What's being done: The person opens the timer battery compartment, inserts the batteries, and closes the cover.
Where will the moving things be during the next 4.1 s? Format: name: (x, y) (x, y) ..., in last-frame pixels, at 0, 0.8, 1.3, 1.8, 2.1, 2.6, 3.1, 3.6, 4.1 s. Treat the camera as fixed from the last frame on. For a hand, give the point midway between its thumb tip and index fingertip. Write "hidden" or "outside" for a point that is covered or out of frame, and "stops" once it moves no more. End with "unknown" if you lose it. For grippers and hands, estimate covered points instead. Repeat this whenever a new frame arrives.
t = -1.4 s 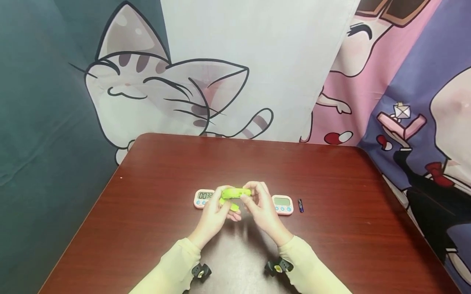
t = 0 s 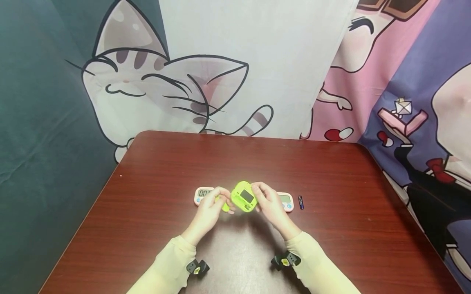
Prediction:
lime green digital timer: (244, 197) (242, 207) (239, 206) (237, 206) (237, 207) (238, 207) (239, 207) (237, 207) (234, 209)
green AAA battery: hidden hidden hidden (258, 198) (258, 197) (258, 197) (251, 192) (241, 208) (239, 216)
left hand: (229, 198) (241, 205) (240, 209) (237, 208) (237, 208) (239, 209) stops
right hand: (250, 188) (244, 196) (248, 193) (256, 200) (255, 202) (255, 200) (251, 192) (239, 204) (233, 214)

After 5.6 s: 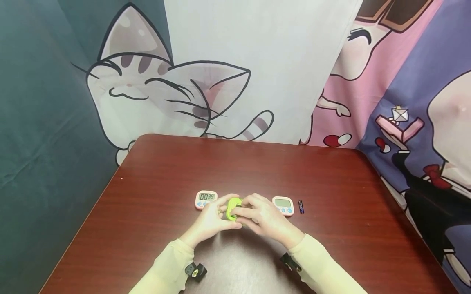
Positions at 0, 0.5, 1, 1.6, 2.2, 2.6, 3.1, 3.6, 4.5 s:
right hand: (233, 219) (234, 222) (233, 220) (234, 217) (235, 207) (237, 207) (237, 209) (237, 212) (232, 205)

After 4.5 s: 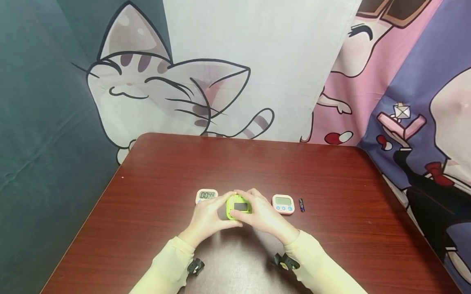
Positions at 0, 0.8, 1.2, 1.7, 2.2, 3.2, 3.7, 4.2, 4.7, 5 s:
lime green battery cover: hidden hidden hidden hidden hidden hidden hidden (219, 205) (228, 202) (238, 211)
green AAA battery: hidden hidden hidden (234, 217) (235, 217) (239, 213) (240, 213) (241, 211) stops
left hand: (238, 211) (239, 212) (240, 211) (239, 212) (239, 213) (227, 198) (221, 198) (223, 197) (229, 205) (232, 210)
right hand: (232, 203) (233, 204) (233, 203) (234, 205) (235, 207) (240, 202) (241, 203) (242, 202) stops

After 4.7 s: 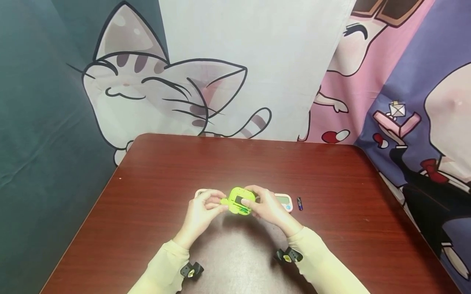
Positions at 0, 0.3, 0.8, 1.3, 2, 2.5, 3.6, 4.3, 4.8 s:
lime green battery cover: (226, 202) (236, 211) (237, 210) (237, 209) (227, 200) (227, 202) (230, 209) (233, 205) (234, 206)
green AAA battery: (241, 208) (240, 207) hidden hidden (235, 215) hidden (237, 207) (236, 202) hidden
right hand: (241, 198) (240, 198) (240, 197) (238, 197) (231, 202) (233, 199) (237, 194) stops

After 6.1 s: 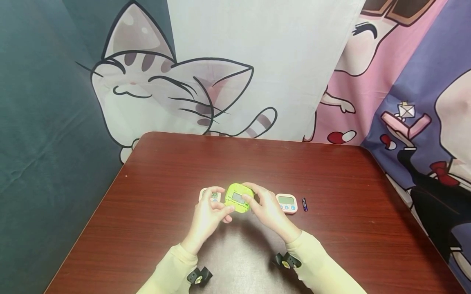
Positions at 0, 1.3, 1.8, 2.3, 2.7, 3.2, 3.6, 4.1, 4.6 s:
left hand: (229, 201) (237, 201) (237, 203) (236, 203) (236, 204) stops
right hand: (241, 192) (241, 197) (240, 198) (237, 205) stops

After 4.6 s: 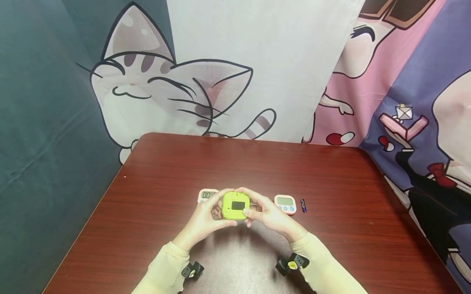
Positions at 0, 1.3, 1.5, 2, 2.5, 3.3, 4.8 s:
right hand: (237, 203) (240, 201) (239, 201) (239, 202) (238, 201) (234, 209) (238, 214)

